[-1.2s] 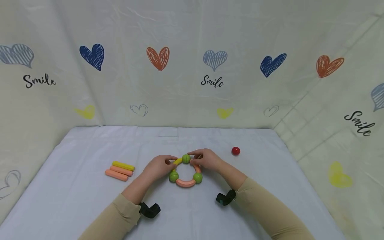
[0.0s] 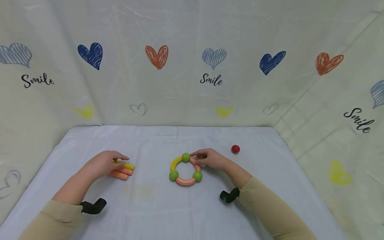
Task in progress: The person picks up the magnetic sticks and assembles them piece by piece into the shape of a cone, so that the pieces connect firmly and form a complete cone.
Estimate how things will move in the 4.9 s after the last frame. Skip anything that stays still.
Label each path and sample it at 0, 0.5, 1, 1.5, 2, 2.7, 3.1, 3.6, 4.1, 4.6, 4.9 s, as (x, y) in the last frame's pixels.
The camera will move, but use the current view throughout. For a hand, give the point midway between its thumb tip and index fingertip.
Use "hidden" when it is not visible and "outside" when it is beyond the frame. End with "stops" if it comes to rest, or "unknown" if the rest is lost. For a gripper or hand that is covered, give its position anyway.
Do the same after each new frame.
straight yellow magnetic stick: (124, 165) (125, 165) (126, 162) (131, 157) (151, 154) (183, 147) (186, 145) stops
left hand: (131, 164) (131, 167) (133, 165) (137, 159) (157, 156) (188, 146) (192, 143) (193, 144) (182, 145) (150, 156) (132, 165)

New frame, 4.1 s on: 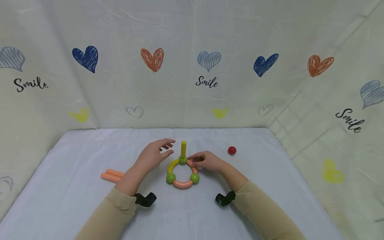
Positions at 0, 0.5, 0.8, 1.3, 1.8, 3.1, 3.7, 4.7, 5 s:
straight orange magnetic stick: (116, 173) (116, 173) (116, 173) (122, 175) (122, 170) (141, 163) (161, 165) (171, 168) (171, 168)
left hand: (179, 148) (146, 158) (128, 168) (127, 174) (129, 171) (150, 163) (168, 164) (177, 169) (173, 173)

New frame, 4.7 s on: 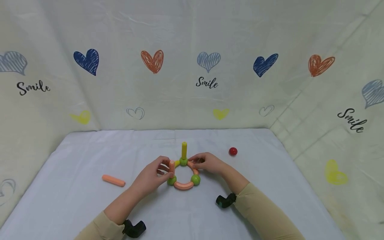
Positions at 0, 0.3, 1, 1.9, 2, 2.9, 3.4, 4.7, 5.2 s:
straight yellow magnetic stick: (184, 151) (184, 151) (184, 151) (193, 154) stops
straight orange magnetic stick: (172, 169) (172, 169) (172, 169) (170, 155) stops
straight orange magnetic stick: (114, 181) (114, 181) (114, 181) (114, 181) (114, 181) (114, 181) (114, 181) (123, 178) (140, 169)
left hand: (177, 170) (173, 174) (175, 181) (171, 165) (171, 164) (157, 162) (129, 175) (134, 178) (150, 170)
right hand: (195, 165) (195, 165) (195, 166) (195, 175) stops

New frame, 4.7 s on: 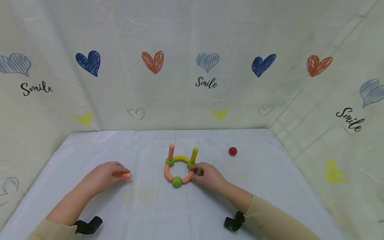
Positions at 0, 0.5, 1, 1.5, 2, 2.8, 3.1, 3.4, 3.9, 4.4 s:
straight orange magnetic stick: (123, 175) (140, 167) (169, 166) (177, 169) stops
left hand: (135, 177) (150, 169) (176, 163) (184, 166) (183, 163) (169, 172) (171, 172) stops
right hand: (194, 176) (194, 175) (194, 175) (194, 175) (194, 175) (195, 175) (196, 172) (201, 167) (218, 154) (236, 150)

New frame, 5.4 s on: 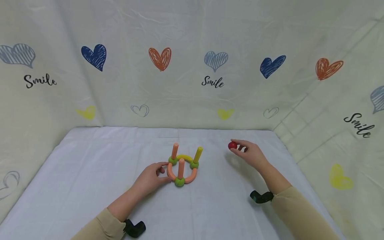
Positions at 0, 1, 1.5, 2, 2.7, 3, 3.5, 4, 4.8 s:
red magnetic ball: (232, 145) (207, 143) (203, 144) (202, 144) (201, 143) (201, 144) (201, 144) (192, 145) (187, 145)
left hand: (176, 172) (176, 172) (176, 172) (176, 172) (174, 170) (171, 156) (178, 149) (185, 150) (184, 152)
right hand: (236, 146) (210, 142) (207, 142) (207, 145) (205, 144) (204, 144) (204, 144) (195, 146) (190, 146)

